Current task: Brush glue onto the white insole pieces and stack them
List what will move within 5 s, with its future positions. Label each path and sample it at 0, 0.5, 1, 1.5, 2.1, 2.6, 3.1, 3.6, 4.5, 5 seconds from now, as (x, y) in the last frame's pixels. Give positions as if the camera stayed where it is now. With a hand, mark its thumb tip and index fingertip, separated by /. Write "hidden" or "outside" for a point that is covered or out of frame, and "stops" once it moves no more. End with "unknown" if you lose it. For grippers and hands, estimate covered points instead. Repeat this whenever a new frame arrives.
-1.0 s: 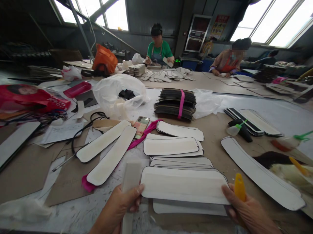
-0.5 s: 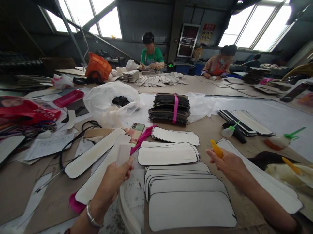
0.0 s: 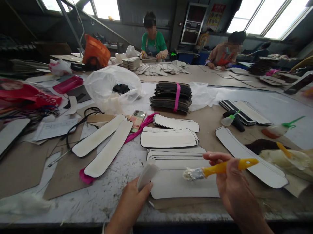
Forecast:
yellow-handled glue brush: (220, 169) (194, 199) (197, 204) (240, 215) (215, 220) (191, 222) (198, 214) (222, 214) (287, 224) (191, 200)
bundle of thin white strips: (146, 179) (147, 186) (148, 187) (147, 187) (147, 186) (147, 185) (147, 186) (148, 186) (141, 187) (147, 197)
left hand: (153, 183)/(151, 189) (157, 192)/(153, 204) (157, 194)/(153, 205) (157, 193)/(152, 206) (157, 194)/(151, 207) (157, 193)/(152, 206) (155, 192)/(152, 205) (155, 192)/(152, 205) (152, 189)/(149, 201) (165, 204)/(165, 215)
right hand: (234, 157)/(213, 158) (191, 191)/(188, 194) (194, 197)/(192, 200) (232, 210)/(230, 203) (209, 216)/(204, 207) (192, 220)/(187, 214) (191, 206)/(186, 211) (211, 207)/(207, 207) (274, 214)/(266, 207) (174, 203)/(171, 200)

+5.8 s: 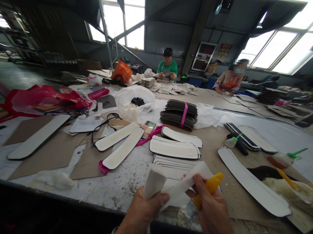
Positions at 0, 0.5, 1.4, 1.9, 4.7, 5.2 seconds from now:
yellow-handled glue brush: (206, 192) (195, 205) (170, 186) (220, 201) hidden hidden
bundle of thin white strips: (154, 185) (145, 183) (151, 178) (153, 181) (135, 160) (136, 161)
white black-edged insole piece: (188, 194) (188, 194) (188, 194) (188, 194) (179, 171) (183, 175)
thin translucent white strip: (183, 187) (183, 214) (183, 209) (184, 194) (179, 171) (183, 175)
left hand: (171, 194)/(168, 196) (152, 187)/(151, 191) (160, 185)/(156, 193) (161, 186)/(155, 197) (148, 161)/(146, 166) (149, 164)/(147, 171)
right hand: (194, 174)/(193, 177) (185, 210)/(197, 225) (170, 189)/(172, 194) (219, 199)/(221, 207) unknown

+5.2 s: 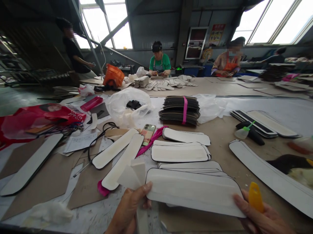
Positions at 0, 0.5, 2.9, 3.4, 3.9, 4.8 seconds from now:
yellow-handled glue brush: hidden (252, 196) outside outside outside (199, 205)
bundle of thin white strips: (135, 181) (141, 175) hidden hidden (156, 181) (155, 181)
white black-edged insole piece: (195, 191) (194, 188) (179, 153) stops
left hand: (152, 182)/(151, 190) (154, 175)/(153, 177) unknown

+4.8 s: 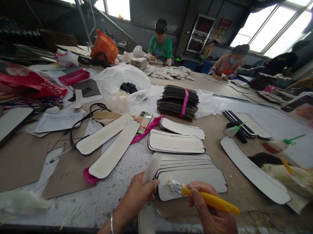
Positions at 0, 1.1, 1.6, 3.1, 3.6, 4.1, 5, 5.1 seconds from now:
yellow-handled glue brush: (202, 196) (247, 204) (203, 203) hidden (207, 200) (188, 190) (170, 179) (170, 179)
bundle of thin white strips: (152, 171) (152, 173) (152, 172) (146, 172) (169, 196) (146, 202) (151, 177) (151, 177)
left hand: (159, 179)/(156, 184) (163, 181)/(156, 188) (163, 181)/(156, 188) (158, 176)/(151, 176) (191, 205)/(187, 211) (164, 210)/(158, 210) (159, 184)/(157, 198) (160, 183)/(157, 196)
right hand: (194, 191)/(190, 189) (240, 201)/(237, 194) (199, 202)/(196, 197) unknown

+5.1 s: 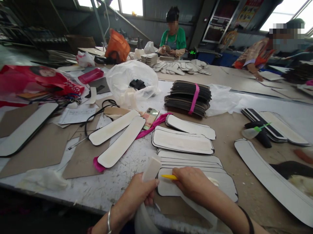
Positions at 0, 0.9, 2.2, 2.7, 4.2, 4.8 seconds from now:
yellow-handled glue brush: (171, 177) (232, 188) (256, 197) (271, 207) (255, 173) (200, 205)
bundle of thin white strips: (151, 172) (156, 174) (146, 175) (139, 179) (145, 158) (154, 184)
white black-edged insole piece: (198, 184) (198, 184) (196, 190) (199, 191) (190, 150) (190, 150)
thin translucent white strip: (193, 203) (194, 186) (196, 189) (199, 191) hidden hidden
left hand: (160, 179)/(156, 191) (164, 179)/(158, 191) (156, 178)/(153, 182) (152, 181)/(150, 178) (156, 161)/(149, 161) (161, 192)/(156, 201)
right hand: (177, 177)/(176, 182) (230, 188)/(234, 195) (239, 191)/(238, 193) (246, 194)/(245, 195) (241, 166)/(244, 179) (197, 198)/(192, 201)

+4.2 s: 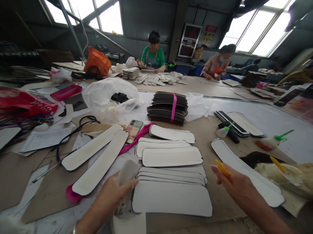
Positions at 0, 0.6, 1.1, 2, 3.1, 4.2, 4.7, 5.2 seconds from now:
yellow-handled glue brush: (224, 169) (180, 213) (192, 219) (215, 232) (207, 227) (179, 220) (232, 229) (190, 228)
bundle of thin white strips: (127, 174) (138, 202) (137, 201) (137, 201) (129, 204) (136, 215) (125, 225) (132, 206)
thin translucent white strip: hidden hidden hidden hidden hidden (160, 210) (185, 209) outside
left hand: (138, 175)/(132, 177) (144, 209)/(140, 221) (144, 209)/(140, 222) (146, 210)/(140, 227) (141, 211)/(136, 221) (159, 216)/(158, 229) outside (142, 213)/(138, 223)
right hand: (213, 166)/(217, 177) (176, 206)/(174, 210) (184, 214)/(185, 215) (198, 230)/(195, 221) (193, 216)/(186, 223) (160, 215)/(163, 225) (218, 207)/(211, 200) (181, 230)/(176, 233)

